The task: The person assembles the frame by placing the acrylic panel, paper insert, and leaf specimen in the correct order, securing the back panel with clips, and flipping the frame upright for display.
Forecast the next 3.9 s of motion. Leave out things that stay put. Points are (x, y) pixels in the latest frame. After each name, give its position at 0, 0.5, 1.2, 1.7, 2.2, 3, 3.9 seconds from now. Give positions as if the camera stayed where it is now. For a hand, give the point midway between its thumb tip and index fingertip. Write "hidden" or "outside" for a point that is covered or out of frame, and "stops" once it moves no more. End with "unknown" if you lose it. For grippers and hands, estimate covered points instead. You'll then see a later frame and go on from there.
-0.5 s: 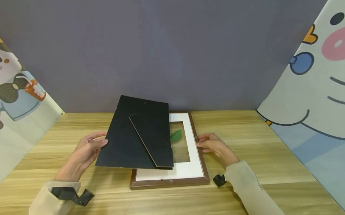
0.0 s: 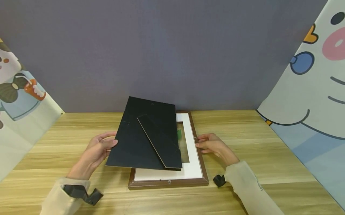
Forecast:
black back panel with stand: (148, 133) (157, 137) (162, 139) (165, 140) (168, 140) (168, 142) (168, 143)
left hand: (118, 139) (128, 143) (135, 144) (138, 145) (141, 146) (141, 151) (141, 151)

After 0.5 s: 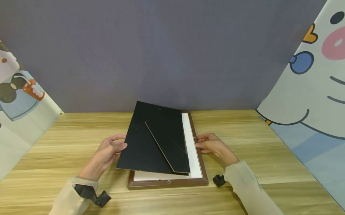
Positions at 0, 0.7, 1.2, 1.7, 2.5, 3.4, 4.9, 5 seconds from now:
black back panel with stand: (156, 137) (162, 139) (165, 140) (167, 140) (167, 142) stops
left hand: (127, 143) (134, 144) (138, 145) (141, 147) (140, 151) (140, 151) (135, 146) (135, 145)

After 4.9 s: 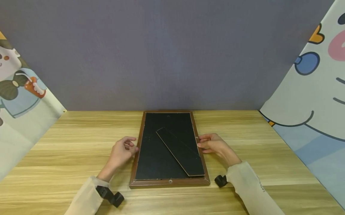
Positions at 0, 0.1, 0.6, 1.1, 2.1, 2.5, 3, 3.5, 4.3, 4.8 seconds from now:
left hand: (137, 145) (137, 145) (141, 143) (142, 142) (143, 142) (143, 142) (143, 142) (142, 138) (145, 128) (146, 128)
right hand: (200, 142) (200, 142) (199, 141) (196, 133) stops

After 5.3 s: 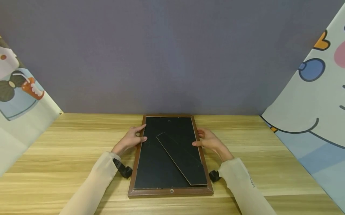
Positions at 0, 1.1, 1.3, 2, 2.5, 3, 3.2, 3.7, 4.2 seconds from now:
left hand: (147, 131) (146, 131) (145, 133) (141, 147) (139, 160) (138, 168) (139, 172) (141, 178) (141, 178)

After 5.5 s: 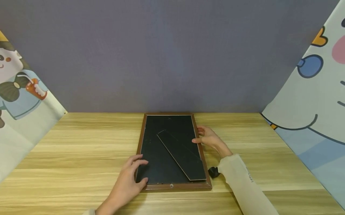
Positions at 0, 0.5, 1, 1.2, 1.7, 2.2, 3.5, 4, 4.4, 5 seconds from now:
left hand: (149, 173) (154, 177) (163, 181) (163, 182) (165, 182) (166, 184) (137, 144) (139, 140) stops

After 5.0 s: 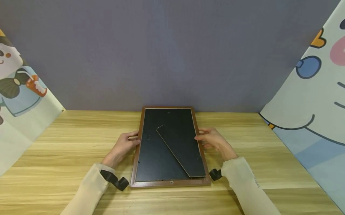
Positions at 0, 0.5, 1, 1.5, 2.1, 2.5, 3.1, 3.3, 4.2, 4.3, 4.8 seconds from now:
black back panel with stand: (170, 143) (170, 136) (170, 129) (170, 123) (171, 115) (171, 112) (171, 108) (171, 107) (171, 107) (171, 107) (171, 111)
brown wooden picture frame: (170, 146) (170, 138) (171, 131) (170, 123) (171, 115) (171, 111) (171, 107) (171, 105) (172, 103) (172, 103) (171, 106)
left hand: (141, 137) (140, 131) (139, 125) (139, 120) (138, 114) (138, 112) (136, 111) stops
right hand: (198, 134) (200, 128) (203, 121) (204, 116) (206, 111) (207, 110) (208, 108) (209, 109) (209, 110) (208, 111) (209, 116)

